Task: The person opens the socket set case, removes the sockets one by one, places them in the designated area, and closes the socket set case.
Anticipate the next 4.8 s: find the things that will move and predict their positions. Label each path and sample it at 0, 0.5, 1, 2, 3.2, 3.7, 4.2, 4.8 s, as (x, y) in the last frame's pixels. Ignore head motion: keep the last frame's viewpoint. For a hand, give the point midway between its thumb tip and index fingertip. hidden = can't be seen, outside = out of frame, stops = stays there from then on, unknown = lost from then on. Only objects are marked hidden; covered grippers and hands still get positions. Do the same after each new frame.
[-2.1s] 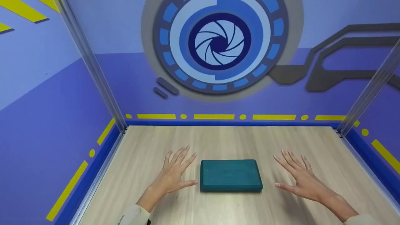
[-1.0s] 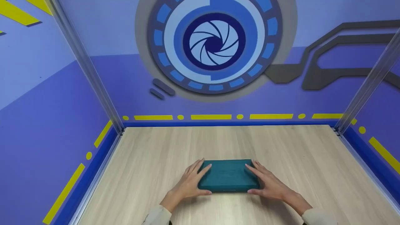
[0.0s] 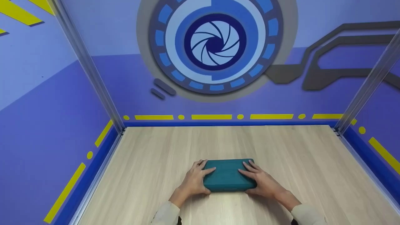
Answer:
right hand: (243, 182) (247, 179) (247, 176) (237, 175) (235, 172) (237, 169) (239, 174) (251, 181)

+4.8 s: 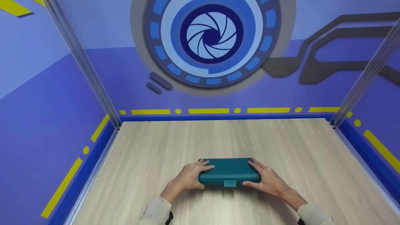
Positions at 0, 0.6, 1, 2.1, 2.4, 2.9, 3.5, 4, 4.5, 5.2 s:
teal socket set case: (229, 172) (228, 176) (228, 176) (229, 175) (229, 174) (228, 170) (227, 164) (226, 163) (226, 164) (227, 167)
left hand: (212, 178) (211, 185) (206, 178) (205, 163) (205, 162) (204, 156) (202, 154) (204, 163) (203, 169) (204, 171)
right hand: (247, 173) (251, 181) (253, 180) (254, 161) (253, 157) (255, 156) (253, 157) (252, 159) (250, 164) (250, 166)

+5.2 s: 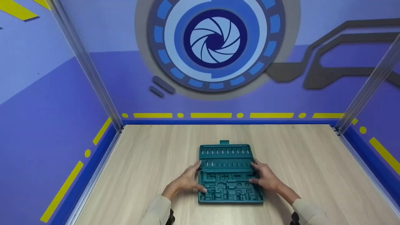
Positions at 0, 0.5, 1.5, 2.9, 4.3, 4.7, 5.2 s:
small metal bit socket: (212, 164) (212, 164) (212, 164) (213, 162) (229, 155) (237, 155) (246, 155)
right hand: (252, 173) (253, 173) (249, 172) (215, 166) (230, 155) (239, 157) (246, 156)

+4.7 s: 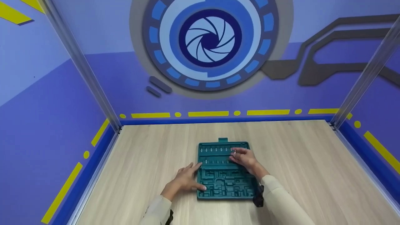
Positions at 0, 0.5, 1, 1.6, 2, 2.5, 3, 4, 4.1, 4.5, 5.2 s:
small metal bit socket: (234, 153) (243, 152) (254, 152) (259, 159) stops
right hand: (236, 154) (244, 153) (255, 153) (261, 161) (260, 160) (261, 160) (262, 155) (215, 159) (212, 159) (209, 161) (208, 162)

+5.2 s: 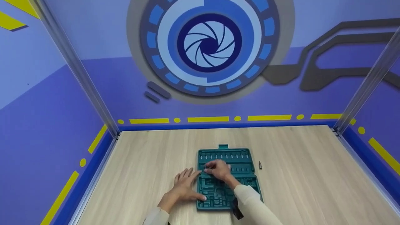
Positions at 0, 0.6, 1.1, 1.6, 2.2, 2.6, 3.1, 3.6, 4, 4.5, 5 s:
small metal bit socket: (206, 168) (207, 165) (218, 157) (244, 153) (266, 158) (269, 162) (265, 164) (264, 164) (264, 164) (260, 165) hidden
right hand: (208, 169) (209, 166) (221, 159) (247, 153) (268, 159) (270, 165) (269, 166) (267, 167) (266, 166) (266, 165) (260, 162)

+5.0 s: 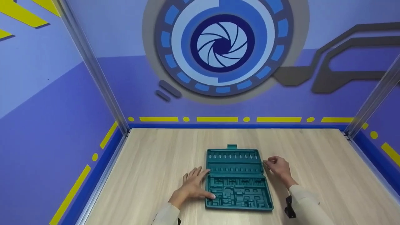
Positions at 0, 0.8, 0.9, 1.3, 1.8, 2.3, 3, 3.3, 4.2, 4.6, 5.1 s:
right hand: (269, 163) (268, 165) (269, 166) (270, 166) (271, 167) (272, 168) (273, 168) (273, 167) (262, 156) (257, 157) (257, 157)

